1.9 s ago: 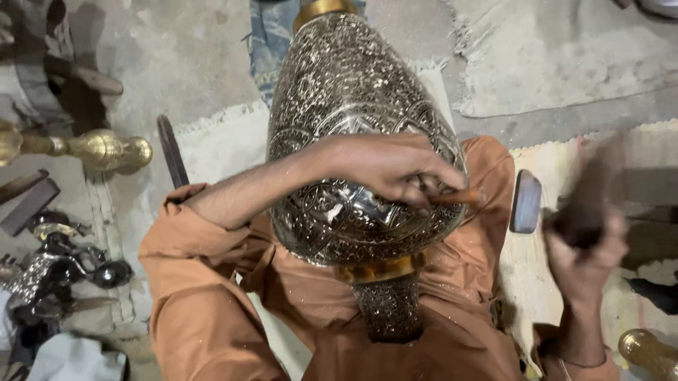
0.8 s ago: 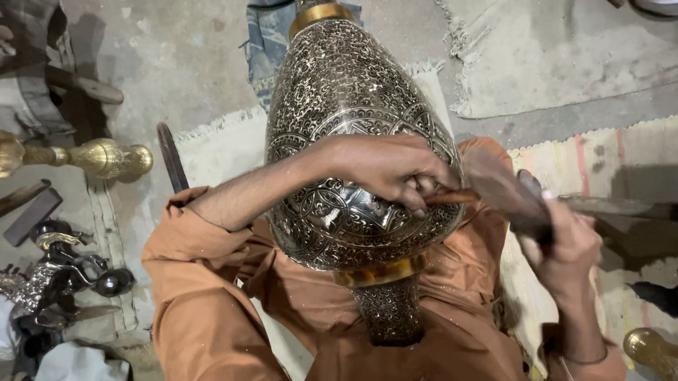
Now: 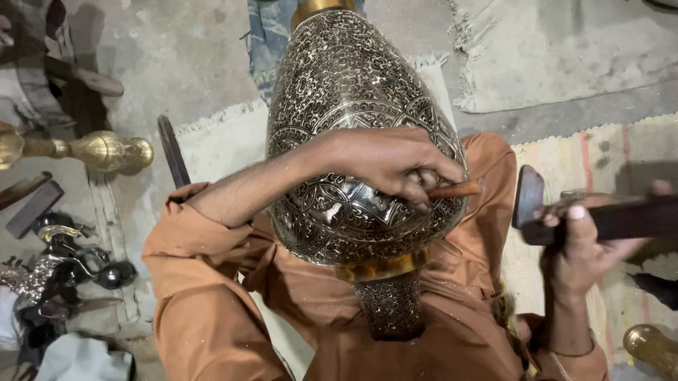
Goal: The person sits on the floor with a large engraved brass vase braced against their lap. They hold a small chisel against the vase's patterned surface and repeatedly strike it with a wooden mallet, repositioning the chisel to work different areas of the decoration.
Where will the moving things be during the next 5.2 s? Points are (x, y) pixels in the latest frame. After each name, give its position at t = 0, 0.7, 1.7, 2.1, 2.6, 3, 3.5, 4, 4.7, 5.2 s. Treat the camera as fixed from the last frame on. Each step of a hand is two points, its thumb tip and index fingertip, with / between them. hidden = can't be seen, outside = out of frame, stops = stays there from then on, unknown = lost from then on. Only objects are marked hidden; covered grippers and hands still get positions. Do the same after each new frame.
small chisel with reddish-brown handle: (451, 192) (450, 190) (448, 185) (452, 182) (451, 182) (453, 180) (458, 144) (414, 143) stops
long dark wooden mallet: (612, 222) (511, 187) (516, 190) (577, 185) (511, 180) (607, 197) (561, 156) (554, 113) (594, 59) (501, 112)
left hand: (428, 206)/(455, 202) (430, 205)/(442, 199) (427, 205)/(452, 190) (429, 203)/(446, 192) (426, 201)/(445, 190) (427, 200)/(440, 191) (440, 175)/(465, 148) (412, 166)/(414, 147) (408, 162)/(410, 143) (409, 163)/(417, 135)
right hand: (586, 217)/(621, 202) (514, 220)/(539, 191) (530, 217)/(564, 208) (516, 218)/(558, 203) (519, 217)/(539, 191) (550, 199)/(599, 179) (518, 209)/(541, 191) (527, 194)/(545, 156) (528, 112)/(567, 53) (524, 152)/(536, 97)

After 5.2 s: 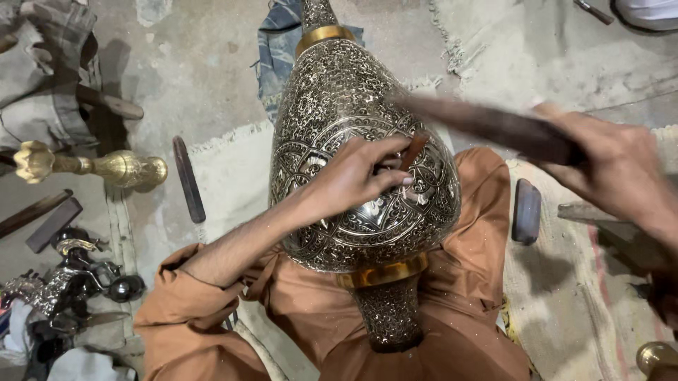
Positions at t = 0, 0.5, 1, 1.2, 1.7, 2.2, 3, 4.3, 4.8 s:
small chisel with reddish-brown handle: (411, 155) (419, 155) (426, 158) (427, 159) (432, 165) (434, 169) (427, 160) stops
long dark wooden mallet: (496, 129) (549, 94) (563, 128) (571, 129) (502, 159) (572, 129) (589, 112) (525, 133) (542, 159)
left hand: (409, 177)/(415, 152) (415, 179)/(429, 150) (417, 184)/(438, 152) (417, 187)/(438, 156) (415, 190)/(447, 162) (413, 192)/(442, 171) (412, 187)/(441, 159) (412, 189)/(438, 166) (408, 189)/(434, 168)
right hand: (521, 167)/(528, 114) (523, 182)/(557, 120) (524, 173)/(581, 127) (518, 172)/(550, 140) (513, 193)/(532, 150) (513, 204)/(558, 155) (516, 163)/(559, 117) (522, 171)/(574, 131) (509, 175)/(519, 169)

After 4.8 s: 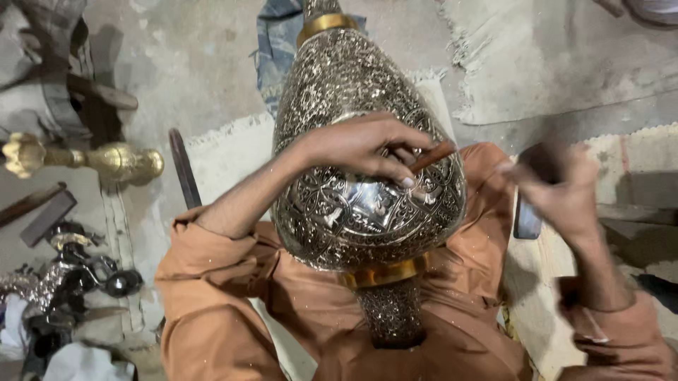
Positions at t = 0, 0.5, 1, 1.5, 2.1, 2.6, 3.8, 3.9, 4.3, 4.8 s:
small chisel with reddish-brown handle: (429, 159) (430, 155) (431, 157) (415, 141) (417, 138) (415, 143) (423, 144) (422, 144) (424, 144) (378, 80)
long dark wooden mallet: (546, 155) (489, 140) (519, 147) (507, 118) (605, 112) (474, 117) (575, 87) (485, 126) (491, 127) (549, 105)
left hand: (410, 185)/(437, 164) (411, 184)/(439, 160) (407, 184)/(439, 162) (409, 168)/(429, 140) (410, 167)/(423, 146) (406, 169)/(422, 147) (406, 173)/(430, 153) (405, 174)/(428, 156) (405, 174)/(432, 154) (382, 110)/(388, 95)
right hand: (511, 170)/(522, 165) (503, 173)/(525, 130) (512, 182)/(535, 137) (550, 171)/(557, 110) (555, 115)/(596, 82) (506, 148)/(520, 119) (510, 145)/(544, 94) (498, 165)/(521, 117) (503, 170)/(517, 121) (516, 170)/(547, 144)

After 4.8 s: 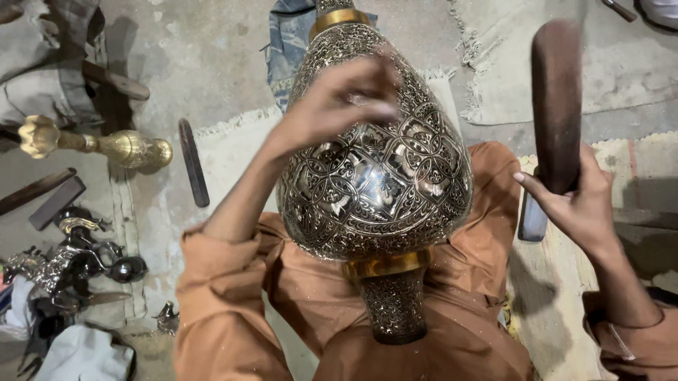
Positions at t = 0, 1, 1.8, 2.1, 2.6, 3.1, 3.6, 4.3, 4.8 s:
small chisel with reddish-brown handle: (387, 76) (238, 196) (366, 149) (367, 151) (365, 147) (366, 146) (369, 146) (370, 141) (371, 139)
long dark wooden mallet: (557, 108) (633, 60) (487, 68) (411, 97) outside (397, 75) (405, 81) (440, 32) (491, 25)
left hand: (390, 106)/(396, 91) (263, 195)/(241, 184) (384, 156)/(379, 150) (384, 158)/(381, 155) (384, 155)/(380, 152) (385, 153)/(380, 147) (383, 156)/(378, 146) (385, 153)/(383, 146) (387, 157)/(381, 139)
right hand: (522, 173)/(554, 148) (558, 150)/(587, 123) (574, 49)/(546, 22) (504, 48)/(492, 29) (465, 37)/(465, 17) (472, 55)/(530, 53) (453, 60)/(457, 35) (491, 86)/(459, 27) (499, 79)/(491, 14)

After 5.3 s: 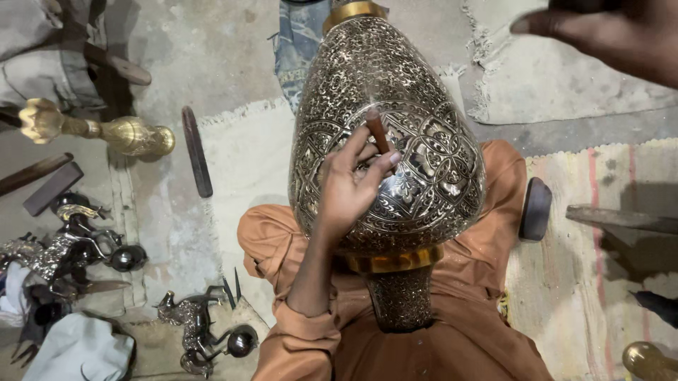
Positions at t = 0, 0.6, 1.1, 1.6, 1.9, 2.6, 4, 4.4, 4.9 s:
long dark wooden mallet: (588, 5) (571, 53) (484, 40) (426, 87) (466, 47) (447, 85) (536, 54) (429, 99) (541, 58)
left hand: (391, 152)/(388, 132) (391, 154)/(388, 139) (388, 155)/(387, 135) (392, 157)/(392, 137) (392, 162)/(392, 136) (390, 165)/(386, 126) stops
right hand: (518, 34)/(527, 18) (506, 70)/(507, 18) (472, 93)/(459, 27) (488, 112)/(468, 51) (478, 115)/(469, 51) (513, 97)/(503, 69) (492, 109)/(491, 41) (492, 118)/(476, 53) (503, 95)/(523, 34)

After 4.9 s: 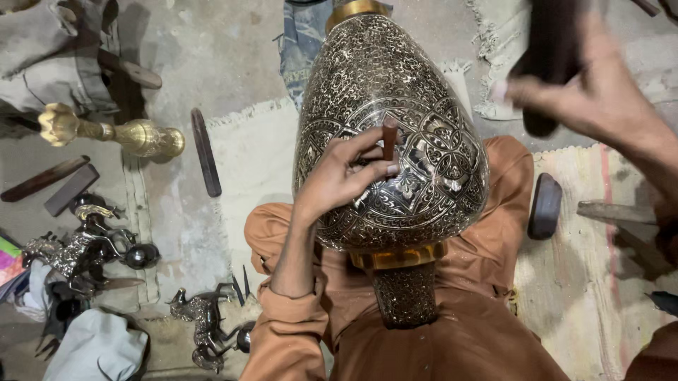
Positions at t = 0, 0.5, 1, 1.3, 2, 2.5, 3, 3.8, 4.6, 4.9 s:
small chisel with reddish-brown handle: (389, 142) (389, 144) (390, 146) (396, 142) (388, 151) (422, 173) (417, 171) (423, 168) (431, 171) (436, 171)
long dark wooden mallet: (549, 51) (517, 49) (445, 89) (462, 75) (609, 103) (546, 124) (638, 103) (541, 142) (613, 111) (594, 137)
left hand: (392, 166)/(396, 129) (390, 168)/(396, 136) (393, 169)/(402, 140) (394, 166)/(405, 135) (401, 176)/(401, 141) (422, 191)/(436, 150) (415, 194)/(425, 155) (415, 191)/(428, 161) (419, 192)/(440, 163) (425, 194)/(451, 164)
right hand: (510, 90)/(530, 27) (501, 104)/(520, 31) (502, 124)/(491, 67) (510, 127)/(500, 67) (570, 210)/(569, 162) (539, 203)/(543, 168) (570, 152)/(603, 121) (535, 175)/(557, 138) (544, 175)/(587, 139) (549, 174)/(575, 151)

